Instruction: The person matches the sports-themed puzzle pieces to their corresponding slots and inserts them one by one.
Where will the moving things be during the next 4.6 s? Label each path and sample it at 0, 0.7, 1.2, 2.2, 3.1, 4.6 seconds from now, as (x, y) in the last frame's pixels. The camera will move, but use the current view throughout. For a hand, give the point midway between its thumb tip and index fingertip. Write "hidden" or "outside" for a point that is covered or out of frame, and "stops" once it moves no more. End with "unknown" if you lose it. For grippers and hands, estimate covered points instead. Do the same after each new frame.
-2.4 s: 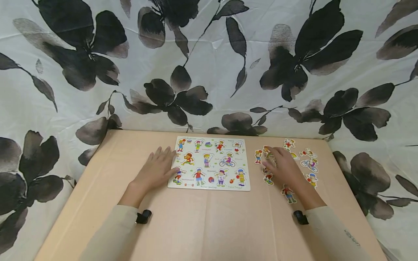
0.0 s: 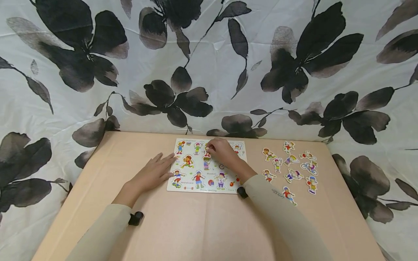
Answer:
basketball player puzzle piece: (208, 152) (185, 149) (181, 147) stops
right hand: (205, 149) (182, 148) (178, 147) (187, 147) (232, 147) (299, 165)

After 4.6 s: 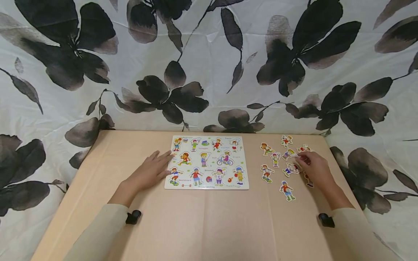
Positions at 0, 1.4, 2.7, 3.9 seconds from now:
green-shirted racket player puzzle piece: (276, 159) (276, 159) (222, 146) (194, 146)
right hand: (297, 158) (275, 160) (219, 146) (191, 148)

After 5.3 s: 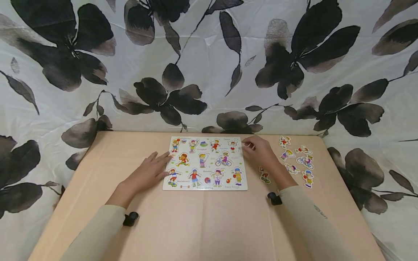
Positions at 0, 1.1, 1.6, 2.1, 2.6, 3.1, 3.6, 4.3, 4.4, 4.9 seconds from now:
red-shirted soccer player puzzle piece: (285, 142) (285, 145) (284, 145) (280, 145) (259, 145) (232, 147) (216, 148) stops
right hand: (242, 145) (287, 144) (285, 144) (283, 143) (262, 141) (232, 144) (214, 146) (212, 145) (212, 145) (224, 139)

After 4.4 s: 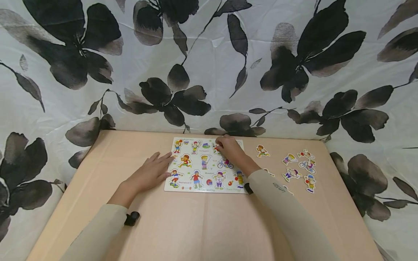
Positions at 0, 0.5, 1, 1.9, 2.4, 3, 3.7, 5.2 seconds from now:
table tennis player puzzle piece: (306, 154) (306, 154) (306, 154) (306, 157) (305, 157) (292, 151) (256, 151) (236, 150)
right hand: (215, 146) (227, 140) (261, 141) (306, 156) (307, 156) (296, 150) (257, 148) (237, 148)

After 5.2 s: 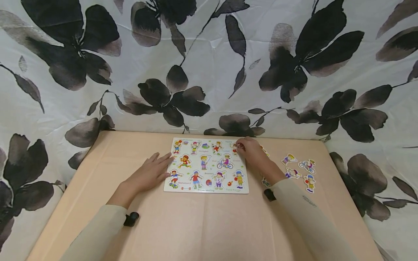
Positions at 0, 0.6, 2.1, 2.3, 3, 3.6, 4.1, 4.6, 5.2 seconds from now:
running child puzzle piece: (265, 151) (265, 151) (238, 154) (228, 156) (187, 160) (184, 162) stops
right hand: (236, 147) (260, 152) (239, 155) (228, 157) (188, 161) (181, 164) (180, 163) (196, 156) (244, 159)

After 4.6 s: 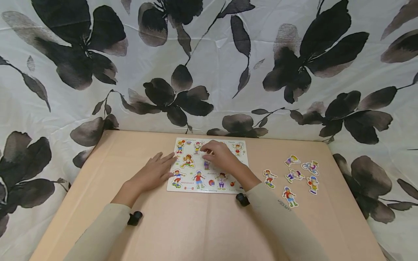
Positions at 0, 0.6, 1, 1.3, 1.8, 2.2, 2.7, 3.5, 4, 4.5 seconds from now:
purple-clad golfer puzzle piece: (293, 159) (293, 159) (293, 159) (293, 159) (291, 161) (272, 155) (237, 156) (207, 162) stops
right hand: (200, 155) (247, 157) (276, 158) (289, 160) (291, 160) (273, 155) (236, 154) (204, 161) stops

